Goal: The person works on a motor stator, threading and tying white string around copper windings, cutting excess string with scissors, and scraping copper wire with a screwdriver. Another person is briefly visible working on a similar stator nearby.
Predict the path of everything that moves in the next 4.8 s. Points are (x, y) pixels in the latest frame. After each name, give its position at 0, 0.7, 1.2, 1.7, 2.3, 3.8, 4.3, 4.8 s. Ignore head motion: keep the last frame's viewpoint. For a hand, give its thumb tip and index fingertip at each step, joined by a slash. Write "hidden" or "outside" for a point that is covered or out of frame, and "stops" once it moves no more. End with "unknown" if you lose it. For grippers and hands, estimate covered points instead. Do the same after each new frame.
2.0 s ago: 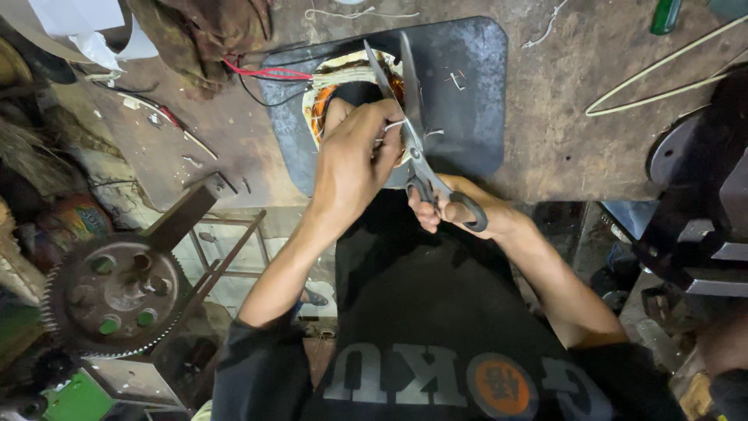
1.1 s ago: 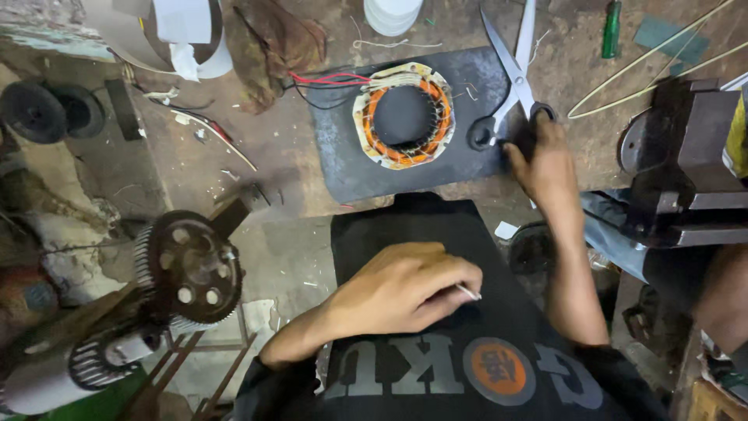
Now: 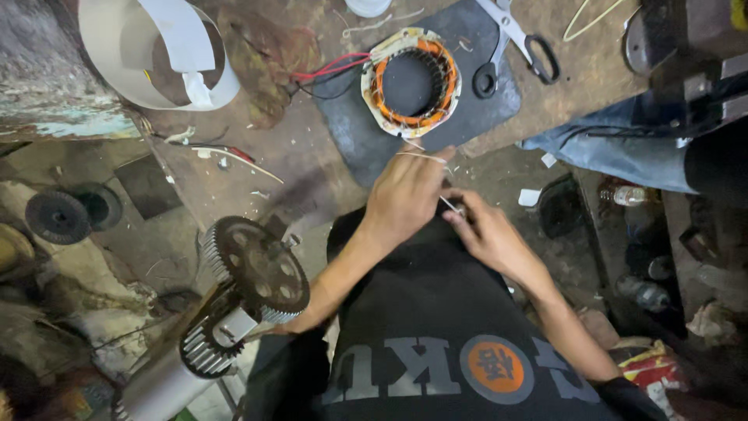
length of white string: (446, 201) (458, 235) (348, 157) (339, 107) (416, 131) stops
thin copper wire threading needle: (499, 194) (470, 231) (473, 195) (476, 155) (494, 176) (454, 176) (461, 179) (471, 180)
left hand: (441, 181)/(439, 156) (452, 240)/(420, 248) (366, 169)/(351, 163) (395, 150)/(375, 125) (432, 183)/(439, 163) (452, 186)/(440, 168) (451, 193)/(448, 178) (462, 180)/(459, 168)
right hand: (447, 219)/(447, 194) (513, 191)/(512, 223) (626, 166)/(608, 205) (536, 122)/(526, 158) (544, 116)/(532, 142) (484, 200)/(457, 180) (470, 194)/(466, 173) (492, 173)/(486, 160)

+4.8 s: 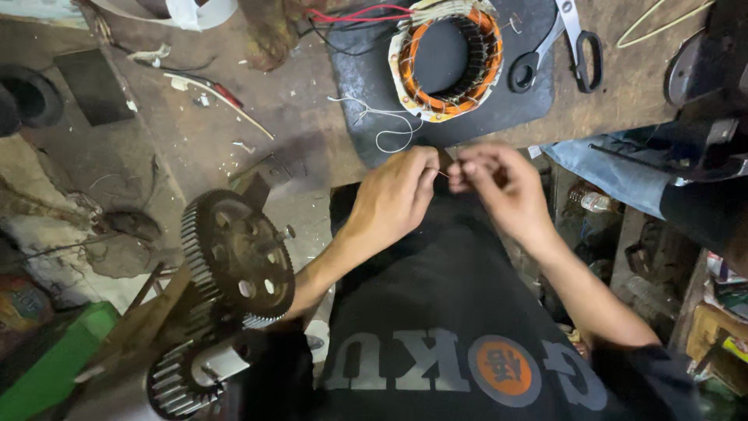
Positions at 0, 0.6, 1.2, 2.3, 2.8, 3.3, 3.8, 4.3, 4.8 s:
length of white string: (388, 124) (388, 124) (388, 124) (388, 124) (388, 124) (388, 124) (388, 124) (388, 124) (326, 128)
thin copper wire threading needle: (443, 174) (454, 171) (470, 163) hidden hidden hidden (477, 171) (501, 161) (526, 67)
left hand: (433, 174)/(432, 161) (438, 175)/(439, 163) (440, 169)/(444, 156) (444, 185)/(449, 175) (389, 176)/(386, 165) (396, 184)/(395, 175) (395, 178)/(395, 169) (403, 158)/(397, 156) (366, 136)/(359, 115)
right hand: (466, 167)/(462, 152) (457, 183)/(474, 168) (462, 183)/(470, 174) (483, 169)/(475, 164) (426, 190)/(423, 172) (414, 192)/(419, 164) (423, 188)/(429, 176) (447, 183)/(444, 162) (447, 94)/(445, 91)

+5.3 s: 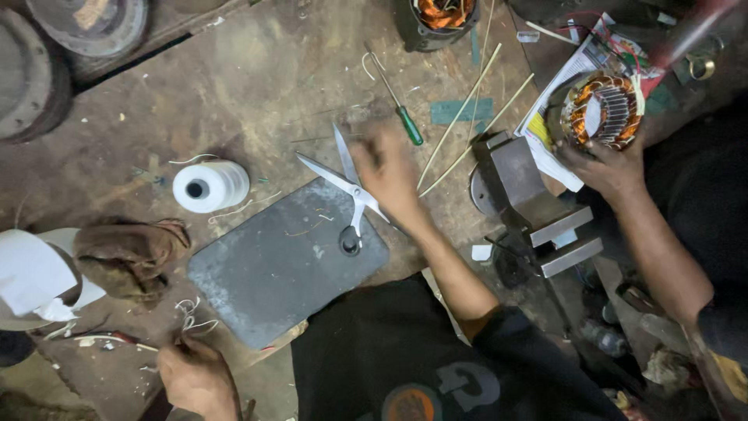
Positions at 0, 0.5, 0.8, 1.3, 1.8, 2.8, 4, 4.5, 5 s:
copper-wound stator in dark housing with sleeved leads: (437, 16) (437, 16) (438, 30) (392, 199) (327, 254) (314, 269) (311, 258) stops
left hand: (190, 335)/(177, 337) (218, 306)/(211, 306) (248, 309)/(224, 298) (291, 271)/(288, 254) (268, 289)/(266, 262) (225, 276)/(228, 267) (222, 252)/(220, 245) (294, 317)/(286, 307) (284, 303)/(281, 293)
right hand: (358, 151)/(368, 135) (385, 46)/(483, 26) (399, 54)/(479, 35) (412, 237)/(423, 182) (337, 293)/(351, 214) (344, 299)/(336, 229) (461, 235)/(463, 226) (349, 292)/(346, 297) (397, 305)/(399, 302)

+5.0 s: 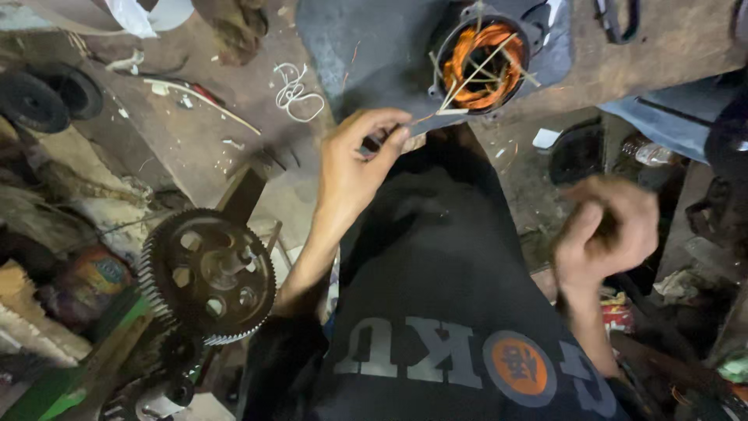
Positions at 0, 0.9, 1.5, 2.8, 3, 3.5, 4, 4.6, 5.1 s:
left hand: (402, 131)/(401, 116) (416, 116)/(413, 104) (406, 115)/(398, 104) (435, 80)/(445, 33) (430, 66)/(431, 13) (430, 25)/outside (417, 3)/outside (413, 11)/outside (365, 34)/outside
right hand: (580, 184)/(581, 179) (432, 117)/(443, 111) (426, 121)/(432, 107) (533, 80)/(545, 66) (540, 103)/(555, 82) (587, 29)/(590, 16) (654, 45)/(667, 28) (549, 108)/(554, 91) (568, 104)/(569, 84)

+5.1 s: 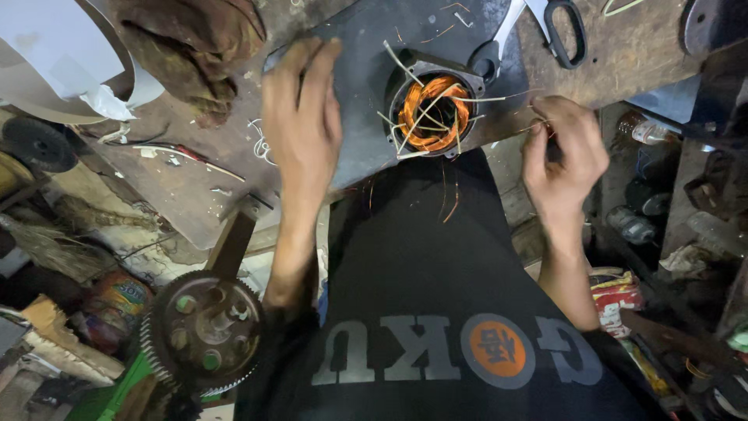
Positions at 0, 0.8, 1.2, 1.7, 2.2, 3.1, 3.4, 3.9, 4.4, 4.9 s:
left hand: (331, 78)/(337, 47) (417, 117)/(429, 92) (418, 109)/(424, 85) (415, 87)/(418, 69) (397, 35)/outside (398, 172)/(408, 141) (413, 173)/(410, 148) (403, 204)/(398, 195) (387, 234)/(404, 219) (443, 152)/(459, 128)
right hand: (538, 122)/(537, 104) (554, 70)/(556, 54) (445, 105)/(441, 84) (444, 109)/(446, 88) (444, 106)/(436, 84) (479, 136)/(467, 115) (476, 151)/(480, 132) (437, 182)/(447, 159) (503, 173)/(505, 163) (517, 141)/(515, 138)

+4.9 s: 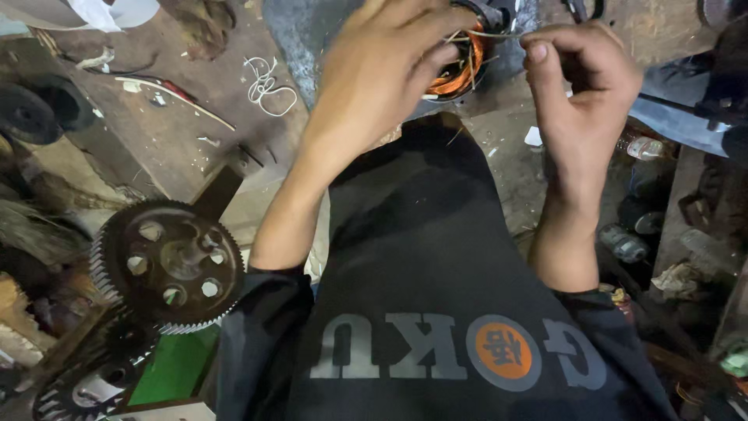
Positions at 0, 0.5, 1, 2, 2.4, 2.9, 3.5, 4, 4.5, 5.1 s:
left hand: (455, 46)/(476, 6) (463, 31)/(463, 16) (395, 25)/(395, 7) (374, 126)/(365, 109) (370, 127)/(360, 110) (405, 201)/(404, 189) (495, 279)/(488, 270) (454, 309)/(447, 294) (405, 335)/(390, 324) (373, 348)/(371, 340)
right hand: (536, 48)/(533, 47) (595, 23)/(595, 22) (480, 126)/(466, 109) (545, 102)/(557, 96) (597, 95)/(612, 89) (583, 231)/(563, 207) (442, 261)/(436, 263) (386, 285)/(382, 286) (367, 350)/(360, 349) (313, 366)/(309, 367)

